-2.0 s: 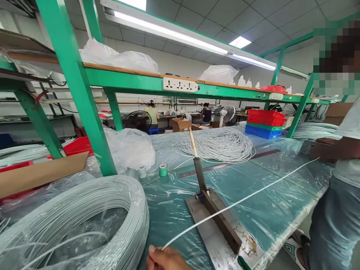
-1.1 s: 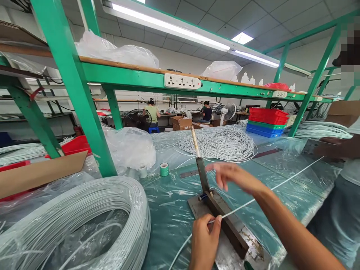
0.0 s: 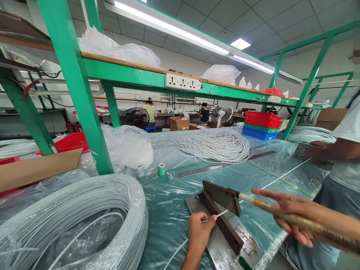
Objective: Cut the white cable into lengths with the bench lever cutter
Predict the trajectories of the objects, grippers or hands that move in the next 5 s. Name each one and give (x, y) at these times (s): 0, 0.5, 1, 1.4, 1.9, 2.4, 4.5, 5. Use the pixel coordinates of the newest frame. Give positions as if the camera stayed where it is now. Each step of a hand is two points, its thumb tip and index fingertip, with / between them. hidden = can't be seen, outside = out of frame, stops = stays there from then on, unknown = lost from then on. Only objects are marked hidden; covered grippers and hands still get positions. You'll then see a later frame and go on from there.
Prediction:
cutter lever with wooden handle: (256, 202) (258, 223) (221, 178) (202, 155) (196, 157) stops
white cable: (223, 214) (220, 216) (193, 199) (191, 201) (171, 195) (209, 188) hidden (234, 216)
left hand: (215, 214)/(211, 226) (215, 214)/(211, 227) (194, 201)/(198, 204) (191, 204)/(201, 217) (175, 196)/(184, 207) (200, 189)/(198, 182) unknown
right hand: (269, 202)/(252, 192) (282, 254)/(261, 231) unknown

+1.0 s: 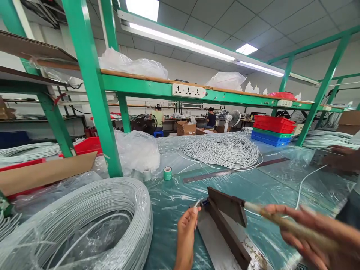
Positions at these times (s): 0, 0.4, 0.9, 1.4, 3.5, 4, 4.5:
cutter lever with wooden handle: (227, 185) (208, 160) (202, 162) stops
white cable: (197, 205) (195, 207) (176, 200) (212, 194) hidden (240, 226) (237, 220)
left hand: (198, 207)/(202, 210) (195, 210)/(206, 224) (179, 200)/(188, 213) (202, 195)/(202, 188) unknown

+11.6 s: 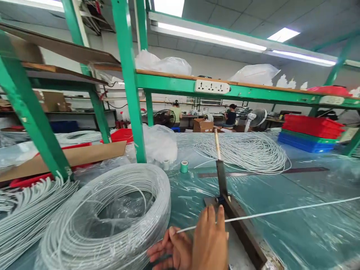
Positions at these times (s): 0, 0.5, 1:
white cable: (231, 220) (248, 217) (244, 216)
left hand: (222, 228)/(222, 216) (237, 217)/(237, 224) (233, 213)/(227, 227)
right hand: (169, 230)/(160, 247) (226, 210)/(196, 208) (231, 133)/(224, 139)

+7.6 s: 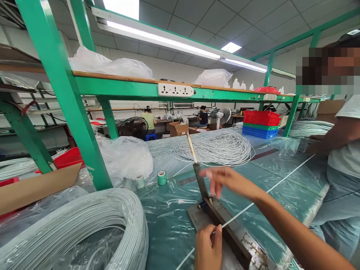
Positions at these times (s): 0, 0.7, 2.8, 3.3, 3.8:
cutter lever with wooden handle: (196, 164) (203, 162) (196, 161) stops
white cable: (229, 221) (230, 223) hidden (172, 212) (219, 194)
right hand: (205, 160)/(202, 162) (204, 131)/(197, 147) (191, 138)/(189, 143) (203, 192)/(199, 199) (221, 241)/(217, 251)

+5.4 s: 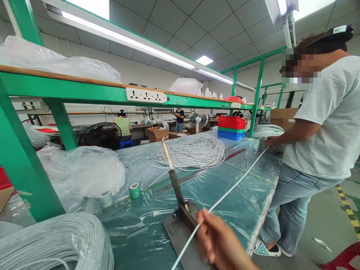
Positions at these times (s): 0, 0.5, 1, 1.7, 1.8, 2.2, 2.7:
white cable: (214, 207) (201, 234) (206, 231) (203, 229) (202, 229) (198, 234) (197, 228)
right hand: (204, 211)/(195, 224) outside (173, 195)/(170, 199) (166, 143)/(163, 155) stops

